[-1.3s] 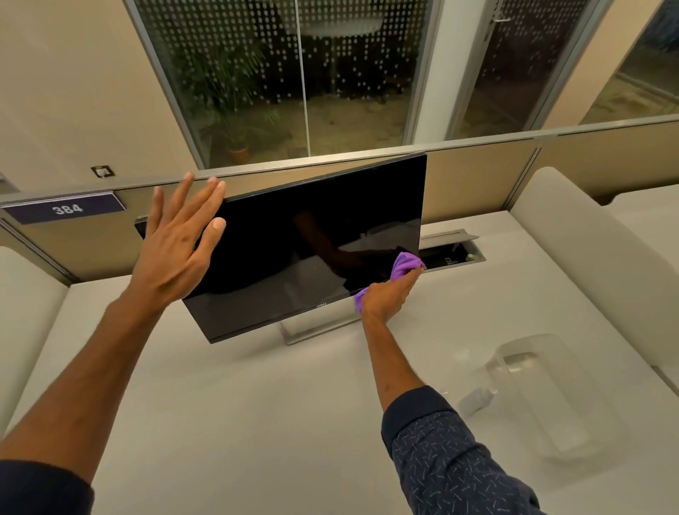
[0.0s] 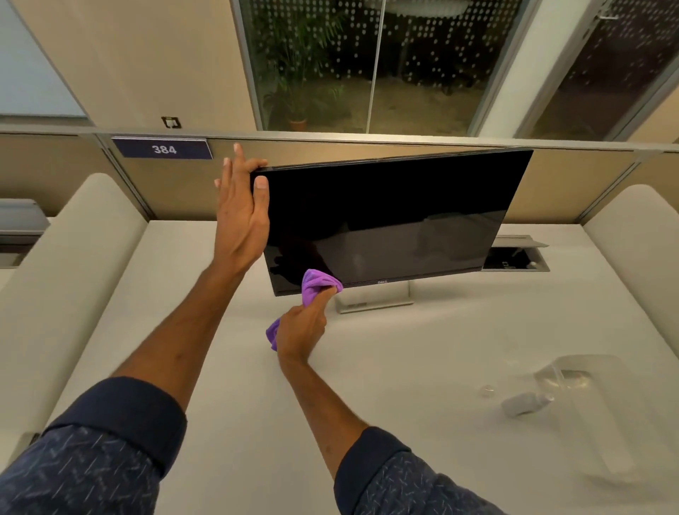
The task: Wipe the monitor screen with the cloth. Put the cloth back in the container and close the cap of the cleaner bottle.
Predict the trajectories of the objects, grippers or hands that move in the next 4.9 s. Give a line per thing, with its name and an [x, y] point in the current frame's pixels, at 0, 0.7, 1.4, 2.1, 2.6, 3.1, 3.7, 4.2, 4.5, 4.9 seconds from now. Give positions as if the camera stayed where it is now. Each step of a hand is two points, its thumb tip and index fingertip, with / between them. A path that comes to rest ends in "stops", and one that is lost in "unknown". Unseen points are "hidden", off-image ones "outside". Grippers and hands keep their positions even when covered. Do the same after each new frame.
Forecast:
purple cloth: [313, 289] [279, 338] [565, 346] [636, 395] [608, 438] [614, 450] [632, 459] stops
left hand: [261, 178]/[269, 168] [267, 226]/[244, 198] [590, 340]/[564, 318] [637, 388]/[609, 364] [658, 490]/[624, 457] [664, 498]/[612, 463] [667, 492]/[614, 463] [614, 490]/[596, 441] [509, 432]/[500, 403] [497, 404]/[494, 384]
right hand: [302, 307]/[326, 285] [283, 351]/[285, 311] [583, 395]/[607, 340] outside [645, 466]/[626, 444] [655, 474]/[647, 458] outside/[621, 447] [615, 418]/[596, 392] [560, 412]/[557, 381] [527, 414]/[530, 389]

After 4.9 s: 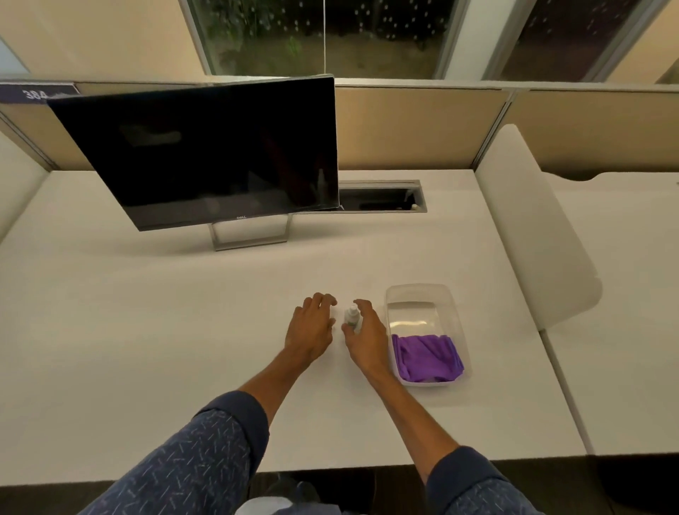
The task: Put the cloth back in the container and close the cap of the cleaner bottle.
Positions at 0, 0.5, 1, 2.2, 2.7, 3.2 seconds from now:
small cleaner spray bottle: [352, 319] [351, 313] [364, 301] [358, 299] [400, 286] [403, 301]
small clear bottle cap: [333, 311] [329, 303] [361, 271] [354, 279] [404, 266] [403, 288]
left hand: [328, 320]/[332, 304] [327, 305]/[332, 301] [354, 266]/[358, 261] [356, 287]/[354, 259] [366, 288]/[363, 270] [394, 331]/[387, 298]
right hand: [346, 326]/[354, 305] [343, 316]/[349, 308] [351, 307]/[367, 296] [351, 302]/[357, 294] [391, 295]/[404, 281] [398, 305]/[405, 294]

